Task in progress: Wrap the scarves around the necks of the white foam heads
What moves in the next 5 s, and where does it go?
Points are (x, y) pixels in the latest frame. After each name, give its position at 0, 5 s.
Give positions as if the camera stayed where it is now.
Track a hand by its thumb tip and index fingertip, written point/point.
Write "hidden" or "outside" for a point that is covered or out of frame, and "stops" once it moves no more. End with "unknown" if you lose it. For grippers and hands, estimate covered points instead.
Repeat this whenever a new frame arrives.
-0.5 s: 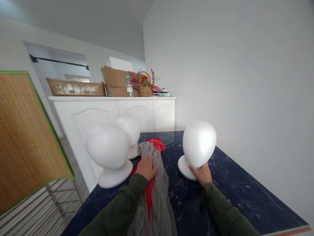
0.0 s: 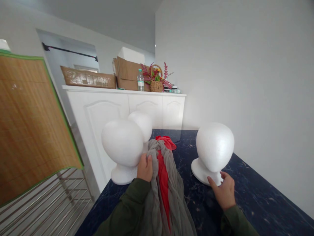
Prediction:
gray scarf: (162, 184) (213, 190)
left hand: (151, 156)/(152, 156) (208, 193)/(208, 181)
right hand: (207, 178)/(217, 171) (210, 183)/(207, 185)

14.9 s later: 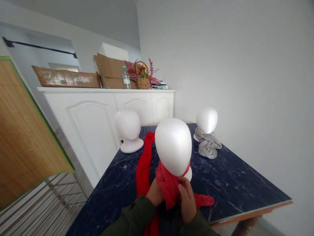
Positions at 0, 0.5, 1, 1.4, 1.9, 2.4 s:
white foam head: (174, 148) (174, 148) (174, 148) (176, 142) (208, 139) (228, 131)
coral pink scarf: (171, 186) (173, 187) (171, 183) (173, 174) (205, 169) (222, 152)
left hand: (173, 179)/(175, 167) (175, 185)/(178, 177) (159, 178)/(162, 177) (158, 181)/(167, 171) (163, 178)/(169, 175) (163, 175)/(168, 173)
right hand: (178, 184)/(177, 178) (181, 190)/(181, 177) (189, 179)/(190, 173) (185, 172)/(191, 164) (216, 169)/(219, 162) (231, 155)/(230, 155)

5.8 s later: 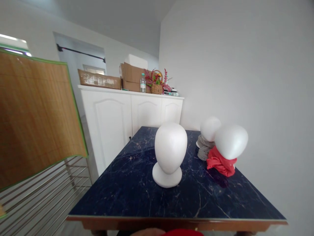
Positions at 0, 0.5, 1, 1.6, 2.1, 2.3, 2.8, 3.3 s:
bright red scarf: hidden (173, 225) (177, 118) (187, 172) (169, 185) (168, 184) (167, 181) (167, 180)

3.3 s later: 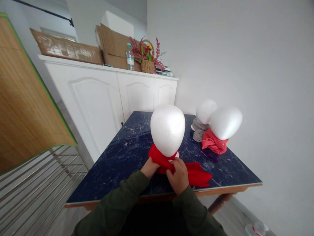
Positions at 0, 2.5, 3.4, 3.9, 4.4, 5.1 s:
bright red scarf: (166, 163) (227, 172) stops
right hand: (172, 169)/(170, 165) (157, 140)/(155, 145) (157, 143)/(157, 146) (158, 141)/(158, 147) (157, 143)/(158, 147) (159, 147)/(160, 151)

